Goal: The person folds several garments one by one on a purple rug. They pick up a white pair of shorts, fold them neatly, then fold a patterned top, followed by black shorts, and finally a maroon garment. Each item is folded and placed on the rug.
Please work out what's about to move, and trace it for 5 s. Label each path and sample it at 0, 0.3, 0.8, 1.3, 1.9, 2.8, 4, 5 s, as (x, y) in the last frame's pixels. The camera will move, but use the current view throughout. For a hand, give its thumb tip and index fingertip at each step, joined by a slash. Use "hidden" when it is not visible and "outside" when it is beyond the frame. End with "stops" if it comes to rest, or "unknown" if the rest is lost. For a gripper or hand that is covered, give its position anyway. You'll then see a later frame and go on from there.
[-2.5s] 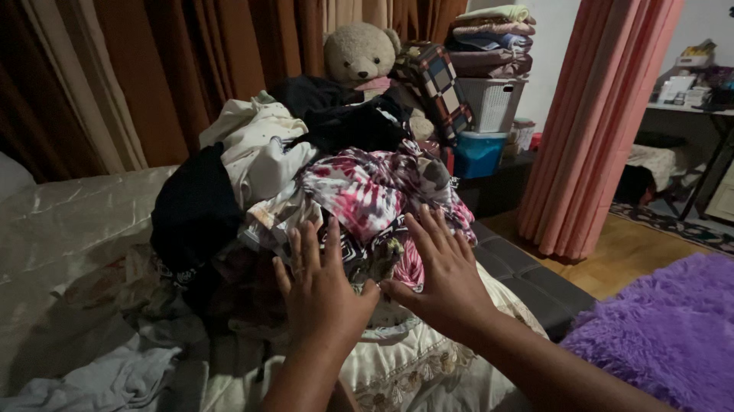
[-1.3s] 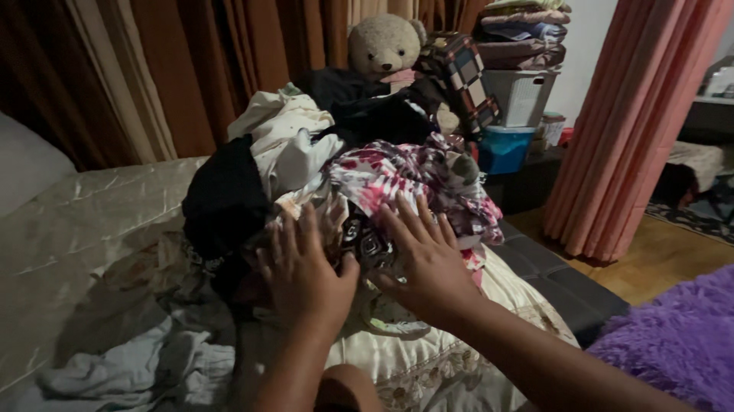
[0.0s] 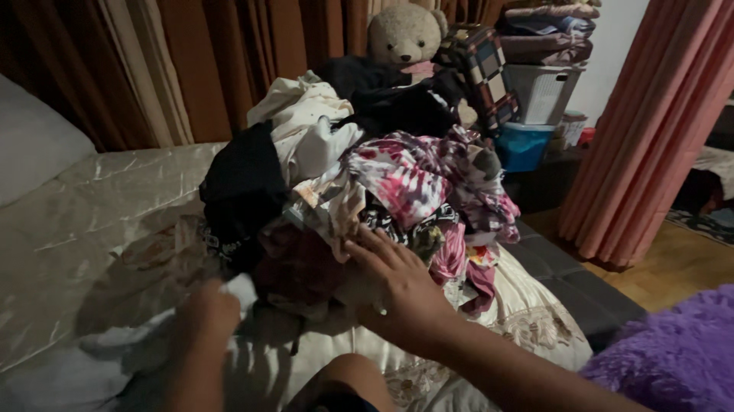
white shorts with elastic waistband: (143, 355) (263, 295) (462, 286) (672, 306) outside outside outside outside
left hand: (225, 295)/(220, 291) (280, 234)/(296, 237) (454, 216)/(487, 201) (547, 241)/(560, 223) outside outside outside outside
right hand: (358, 315)/(349, 243) (380, 284)/(383, 211) (503, 243)/(493, 222) outside outside outside outside outside

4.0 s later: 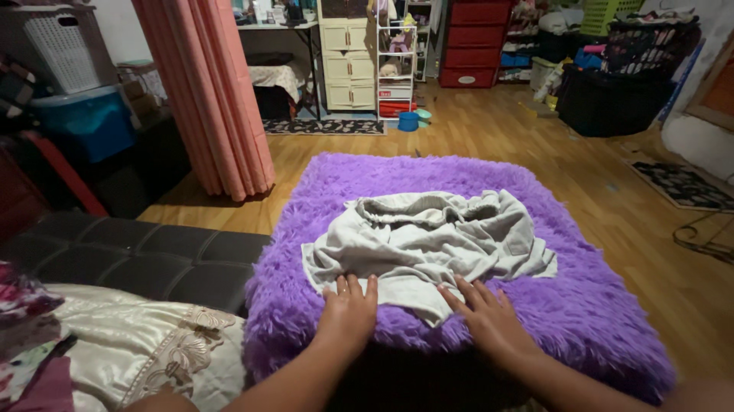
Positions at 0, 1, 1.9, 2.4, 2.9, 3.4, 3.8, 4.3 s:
white shorts with elastic waistband: (427, 250) (427, 250) (427, 250) (412, 247) (425, 252) (423, 190) (426, 215) (434, 218)
left hand: (362, 303)/(367, 276) (381, 346)/(381, 297) (369, 289)/(369, 253) (379, 252)/(389, 224) (374, 226)/(357, 217) (338, 86)/(341, 74) (406, 139)/(404, 153) (375, 189)/(374, 190)
right hand: (473, 318)/(440, 282) outside/(391, 396) (396, 329)/(391, 330) (459, 228)/(456, 226) (503, 233)/(508, 227) (544, 87)/(547, 73) (504, 97)/(509, 92) (495, 148)/(490, 129)

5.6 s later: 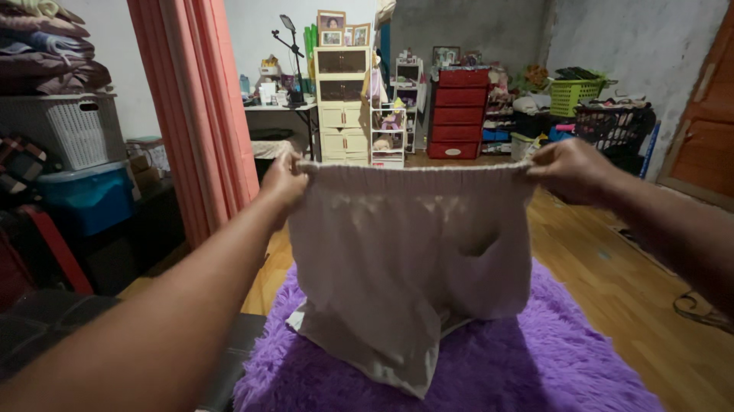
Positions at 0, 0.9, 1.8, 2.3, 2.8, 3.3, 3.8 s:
white shorts with elastic waistband: (411, 263) (402, 282) (404, 288) (376, 260) (403, 253) (424, 309) (416, 330)
left hand: (306, 178)/(304, 165) (413, 170)/(413, 167) (413, 184)/(408, 132) (368, 147)/(381, 116) (326, 154)/(321, 135) (320, 304)/(336, 294) (326, 334)/(314, 345)
right hand: (526, 175)/(525, 174) (455, 183)/(453, 175) (424, 177)/(417, 141) (443, 285)/(431, 287) (529, 247)/(514, 236) (570, 355)/(559, 354) (514, 349)/(528, 367)

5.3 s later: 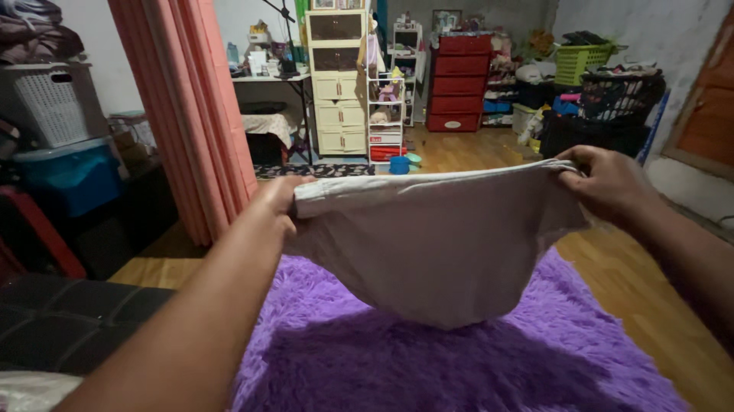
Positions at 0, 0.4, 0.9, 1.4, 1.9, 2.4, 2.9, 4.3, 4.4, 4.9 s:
white shorts with elastic waistband: (434, 240) (429, 243) (430, 249) (413, 294) (413, 310) (403, 307) (397, 309) (404, 305) (405, 308) (403, 313)
left hand: (316, 177)/(328, 180) (320, 180)/(323, 188) (323, 245)/(336, 253) (306, 292)/(312, 269) (388, 340)/(397, 314) (482, 380)/(477, 363) (463, 323)/(451, 317) (402, 316)/(398, 292) (341, 305)/(333, 293) (318, 326)/(293, 334)
right hand: (564, 176)/(562, 163) (535, 180)/(536, 169) (540, 280)/(547, 258) (542, 351)/(541, 330) (546, 383)/(525, 348) (536, 360)/(527, 352) (514, 329)/(508, 322) (524, 323)/(528, 333) (523, 317)/(543, 317) (469, 323)/(464, 310)

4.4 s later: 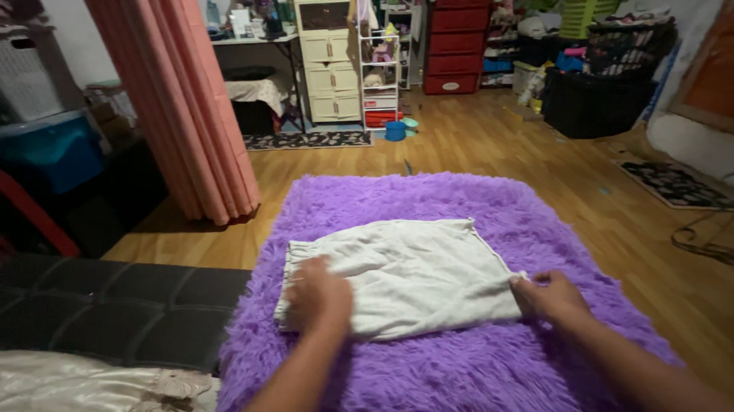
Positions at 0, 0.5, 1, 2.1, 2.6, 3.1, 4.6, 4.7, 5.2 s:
white shorts with elastic waistband: (399, 277) (396, 283) (402, 277) (417, 276) (456, 260) (452, 269) (458, 270) (458, 273) (450, 273)
left hand: (331, 277)/(322, 265) (308, 298)/(284, 306) (312, 288)/(315, 290) (403, 228)/(390, 203) (464, 261)/(459, 240) (436, 286)/(433, 275) (416, 237)/(401, 232) (416, 240)/(398, 237) (405, 235)/(388, 240)
right hand: (518, 283)/(539, 282) (464, 290)/(459, 278) (417, 309)/(414, 275) (436, 205)/(407, 222) (495, 250)/(485, 227) (477, 255)/(480, 232) (437, 330)/(428, 314) (459, 325)/(457, 319) (474, 301)/(479, 317)

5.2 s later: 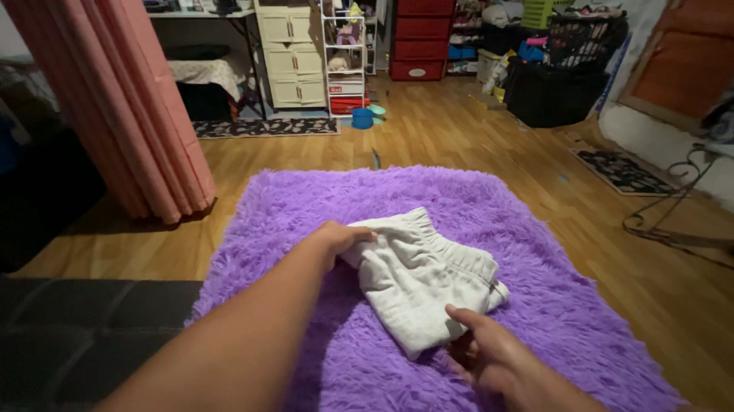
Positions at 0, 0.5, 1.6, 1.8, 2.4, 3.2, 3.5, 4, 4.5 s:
white shorts with elastic waistband: (424, 278) (378, 244) (348, 318) (341, 281) (312, 184) (310, 198) (307, 201) (292, 209) (292, 209)
left hand: (374, 237)/(356, 242) (310, 208)/(317, 213) (295, 303)/(280, 274) (280, 262)/(278, 239) (263, 181)/(258, 165) (267, 201)/(256, 199) (263, 211)/(253, 204) (285, 298)/(265, 273) (285, 378)/(265, 334)
right hand: (450, 309)/(457, 327) (438, 240)/(424, 241) (410, 330)/(406, 284) (413, 287)/(406, 242) (366, 195)/(355, 158) (353, 213)/(360, 200) (353, 228)/(364, 208) (374, 300)/(378, 267) (397, 358)/(396, 311)

